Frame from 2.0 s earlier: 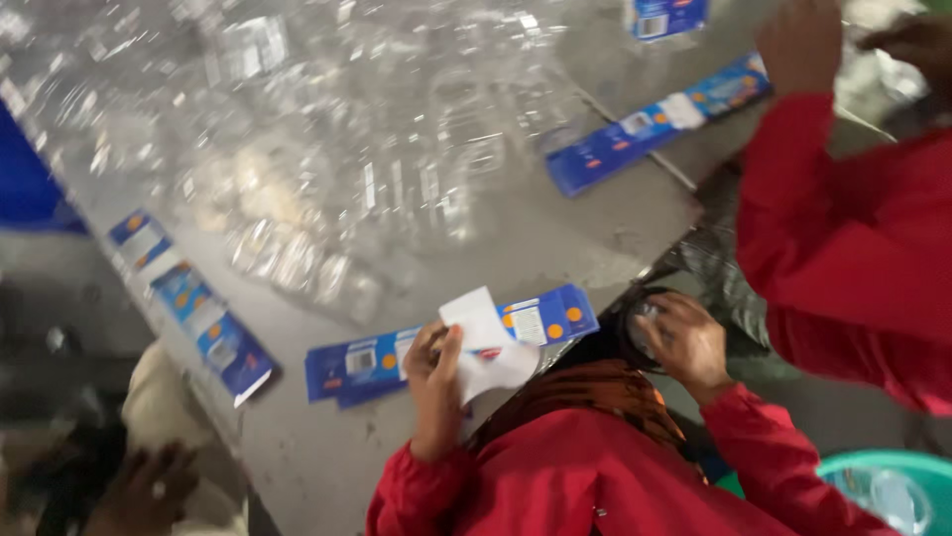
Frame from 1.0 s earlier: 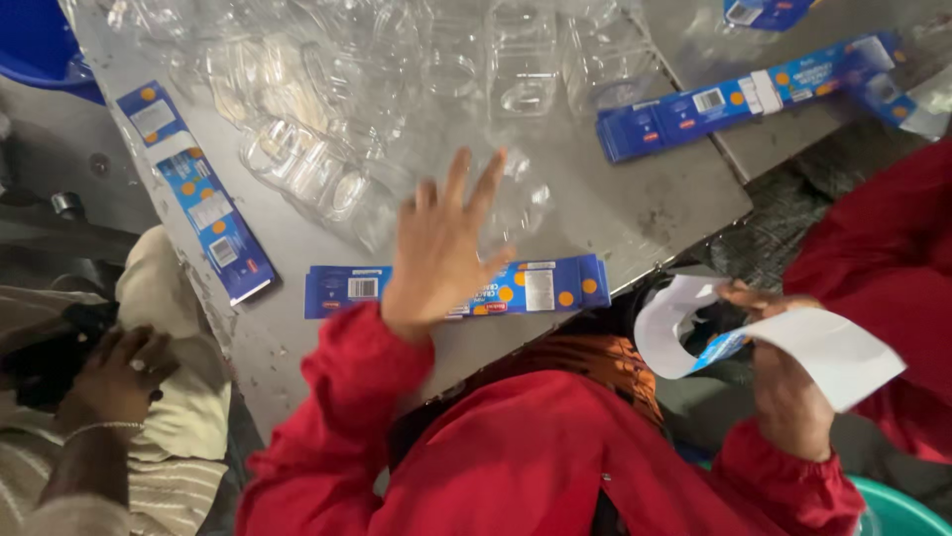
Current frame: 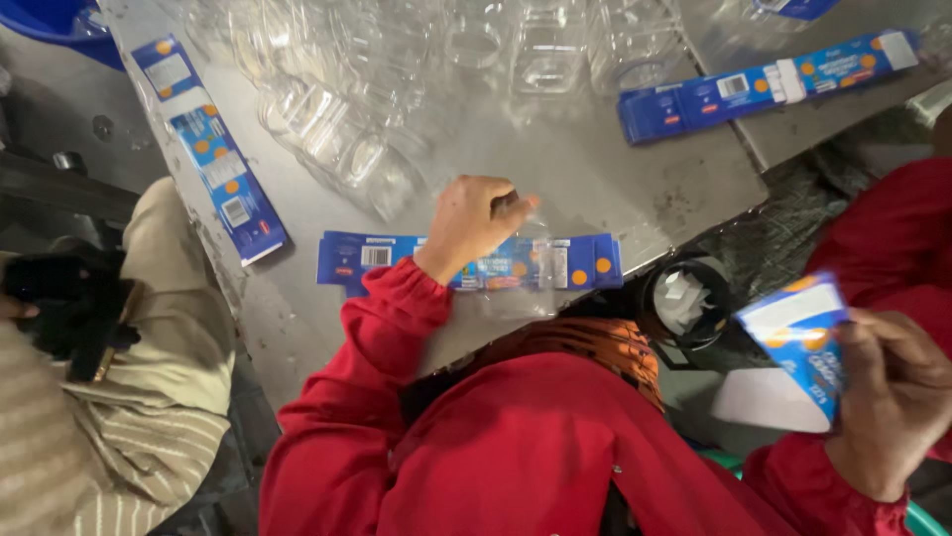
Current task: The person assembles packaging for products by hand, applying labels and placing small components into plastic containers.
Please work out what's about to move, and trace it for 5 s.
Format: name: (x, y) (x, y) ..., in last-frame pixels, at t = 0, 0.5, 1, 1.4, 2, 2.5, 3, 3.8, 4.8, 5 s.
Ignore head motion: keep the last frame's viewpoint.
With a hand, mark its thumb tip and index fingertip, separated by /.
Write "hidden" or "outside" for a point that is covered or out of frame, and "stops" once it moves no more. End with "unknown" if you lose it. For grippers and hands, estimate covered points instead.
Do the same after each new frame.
blue cracker label: (788, 365) (596, 368) (608, 322) (622, 272) (624, 265) (613, 295) (741, 381) hidden hidden hidden
clear plastic jar: (516, 271) (560, 347) (616, 322) (626, 269) (612, 260) (592, 278) (736, 381) hidden hidden hidden
blue cracker label: (464, 264) (464, 264) (464, 264) (464, 264) (464, 264) (464, 264) (464, 264) (471, 238) (590, 286) (583, 242)
left hand: (532, 207)/(507, 216) (547, 353)/(543, 324) (567, 319)/(599, 259) (585, 247)/(587, 223) (595, 305)/(578, 214) (592, 303)/(574, 238) (578, 296)/(582, 273) (527, 272)/(531, 265) (572, 308)/(588, 295) (555, 300)/(563, 295)
right hand: (868, 334)/(865, 326) (601, 341)/(607, 334) (654, 338)/(666, 327) (696, 331)/(670, 300) (618, 335)/(624, 324) (619, 297)/(633, 280) (763, 402)/(729, 378) (586, 280)/(595, 241) (598, 300)/(598, 301) (575, 302)/(579, 281)

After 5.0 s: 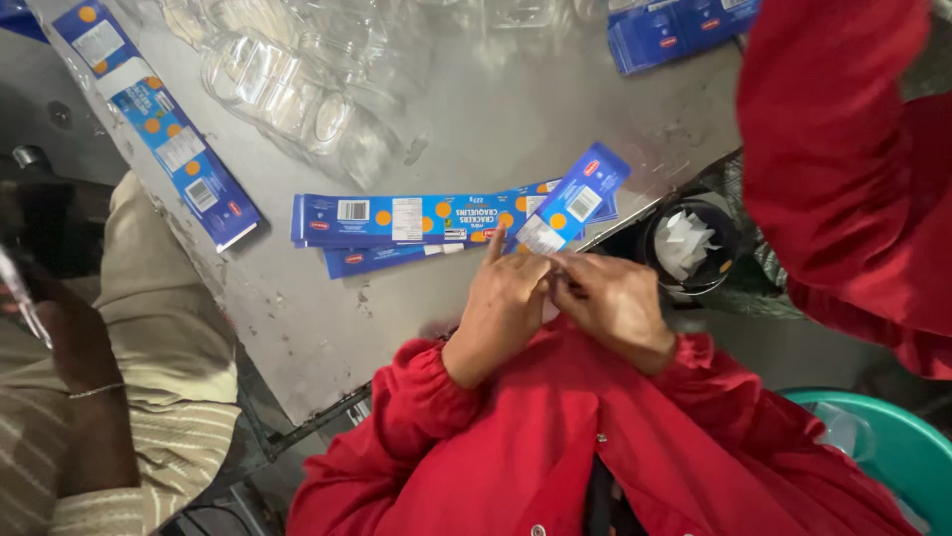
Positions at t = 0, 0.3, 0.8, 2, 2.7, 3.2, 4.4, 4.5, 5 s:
blue cracker label: (558, 223) (548, 240) (544, 240) (571, 246) (571, 246) (596, 254) (532, 329) (538, 309) (484, 246)
left hand: (539, 279)/(546, 272) (536, 273)/(542, 262) (536, 269)/(543, 256) (552, 262)/(550, 253) (537, 252)/(529, 246) (509, 245)/(492, 206) (536, 298)/(532, 295) (528, 293)/(532, 289) (459, 226)/(462, 218)
right hand: (559, 280)/(561, 257) (619, 228)/(591, 234) (591, 230)/(584, 237) (619, 257)/(640, 240) (705, 229)/(704, 237) (584, 256)/(575, 255) (544, 305)/(547, 286) (541, 298)/(541, 289) (665, 229)/(674, 222)

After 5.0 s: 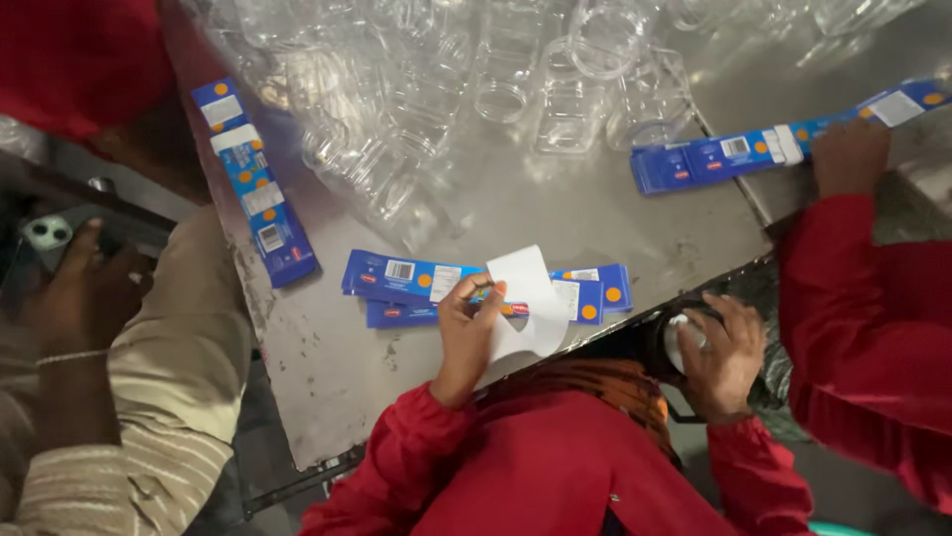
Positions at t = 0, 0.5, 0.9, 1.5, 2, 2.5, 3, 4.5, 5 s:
blue cracker label: (524, 305) (672, 330) (714, 346) (642, 403) (580, 367) (615, 320) (619, 302) hidden hidden
clear plastic jar: (394, 201) (413, 202) (438, 216) (551, 383) (587, 365) (624, 314) (614, 301) hidden hidden
blue cracker label: (469, 286) (469, 286) (469, 286) (469, 286) (469, 286) (469, 286) (469, 286) (469, 286) (671, 284)
left hand: (502, 288)/(505, 282) (433, 198)/(420, 168) (415, 191)/(376, 151) (549, 383)/(551, 349) (549, 368)/(574, 311) (593, 299)/(585, 254) (593, 310)/(575, 259) (545, 313)/(548, 307) (524, 305)/(536, 274)
right hand: (680, 320)/(689, 316) (719, 331)/(717, 338) (766, 350)/(764, 348) (656, 372)/(652, 361) (654, 380)/(661, 346) (690, 363)/(666, 338) (601, 375)/(598, 365) (642, 369)/(645, 339) (818, 298)/(805, 298)

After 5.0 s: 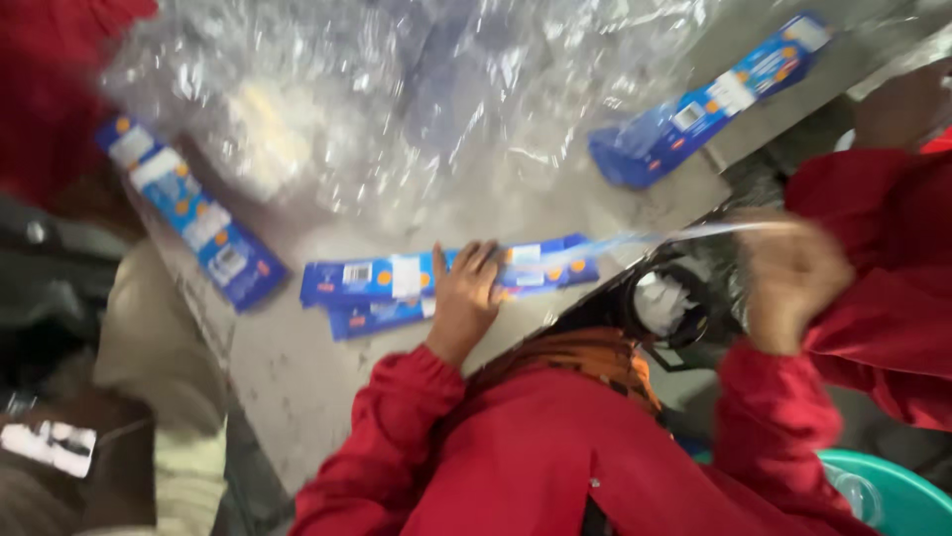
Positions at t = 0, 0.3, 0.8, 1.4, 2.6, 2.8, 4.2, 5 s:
blue cracker label: (640, 241) (691, 293) (586, 315) (593, 287) (521, 349) (537, 340) (564, 248) (657, 291)
clear plastic jar: hidden (574, 147) (574, 147) (574, 147) (574, 147) (574, 147) (574, 147) (564, 117)
left hand: (499, 286)/(505, 254) (581, 341)/(581, 308) (557, 311)/(560, 307) (513, 270)/(500, 246) (509, 316)/(506, 310) (517, 321)/(517, 310) (532, 227)/(534, 220) (606, 178)/(608, 125)
right hand: (777, 234)/(765, 236) (634, 324)/(627, 311) (598, 286)/(590, 298) (566, 295)/(561, 296) (532, 336)/(536, 326) (560, 313)/(553, 316) (646, 281)/(654, 284) (673, 286)/(674, 274)

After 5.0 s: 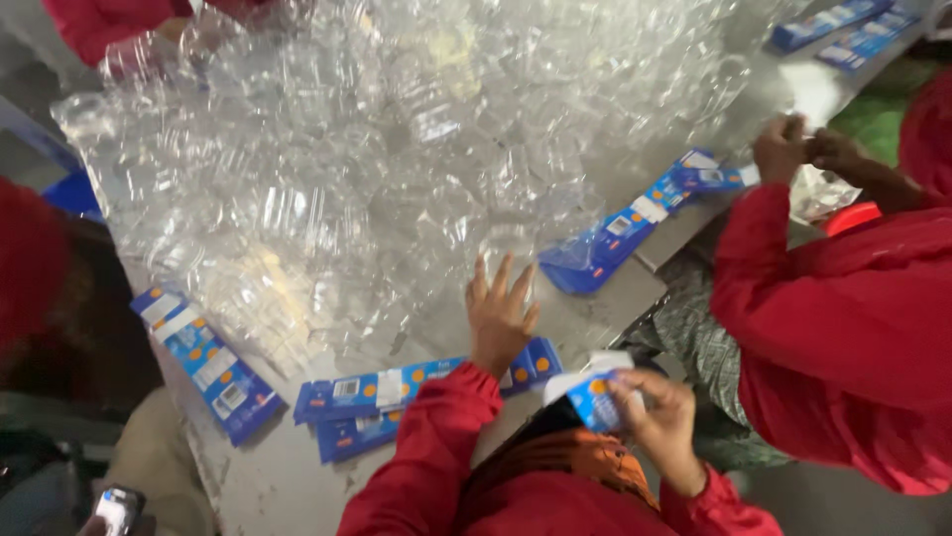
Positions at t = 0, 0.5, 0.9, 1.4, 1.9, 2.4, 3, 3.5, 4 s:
blue cracker label: (592, 390) (619, 385) (641, 392) (546, 470) (556, 415) (528, 379) (550, 414) (620, 402) hidden
clear plastic jar: (506, 261) (486, 387) (511, 444) (546, 472) (583, 415) (542, 368) (547, 412) (617, 414) hidden
left hand: (541, 303)/(530, 264) (513, 413)/(502, 379) (494, 428)/(491, 396) (508, 480)/(523, 434) (516, 426)/(524, 369) (499, 374)/(480, 342) (528, 427)/(510, 381) (572, 463)/(570, 423) (508, 396)/(510, 378)
right hand: (621, 385)/(619, 374) (643, 374)/(636, 368) (667, 372)/(662, 368) (564, 424)/(569, 414) (609, 379)/(610, 376) (551, 447)/(558, 440) (563, 414)/(566, 397) (646, 405)/(635, 349) (637, 438)/(632, 411)

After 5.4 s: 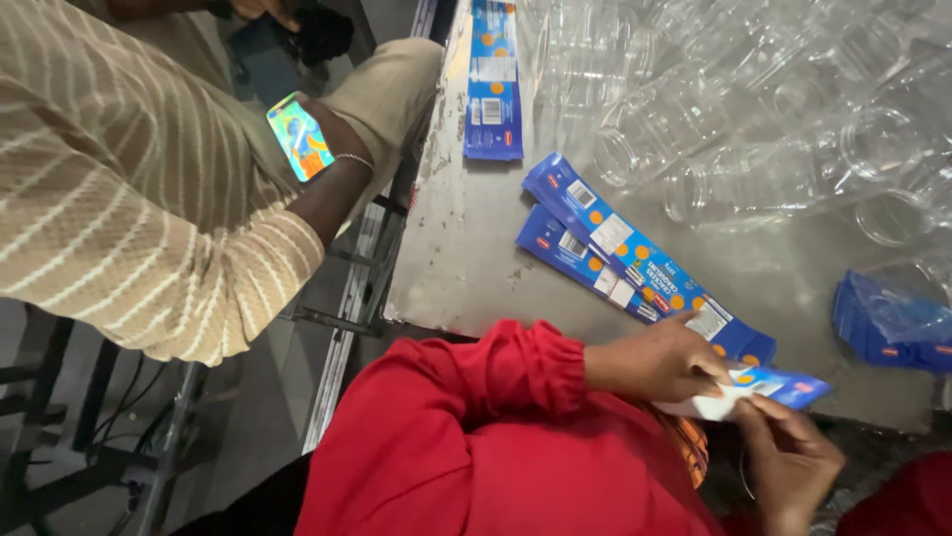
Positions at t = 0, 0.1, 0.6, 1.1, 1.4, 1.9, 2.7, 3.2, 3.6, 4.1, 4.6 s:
blue cracker label: (744, 390) (735, 381) (729, 381) (743, 392) (701, 431) (725, 407) (722, 363) (869, 481) outside (732, 455) (831, 475)
clear plastic jar: (736, 182) (736, 182) (736, 182) (736, 182) (736, 182) (736, 182) (736, 182) (736, 182) (694, 297) (646, 434) (727, 460)
left hand: (715, 401)/(725, 397) (692, 387)/(693, 388) (714, 364)/(726, 357) (714, 369)/(730, 355) (670, 386)/(673, 375) (675, 406)/(685, 400) (665, 335)/(671, 332) (691, 353)/(688, 317) (706, 279)/(704, 285) (645, 434)/(671, 418) (737, 444)/(789, 397)
right hand: (745, 411)/(749, 401) (712, 396)/(720, 386) (793, 403)/(788, 400) (732, 394)/(724, 404) (701, 427)/(700, 421) (684, 417)/(686, 414) (806, 483)/(791, 496) (810, 511)/(793, 480) outside (686, 457)/(696, 450) (773, 478)/(773, 485)

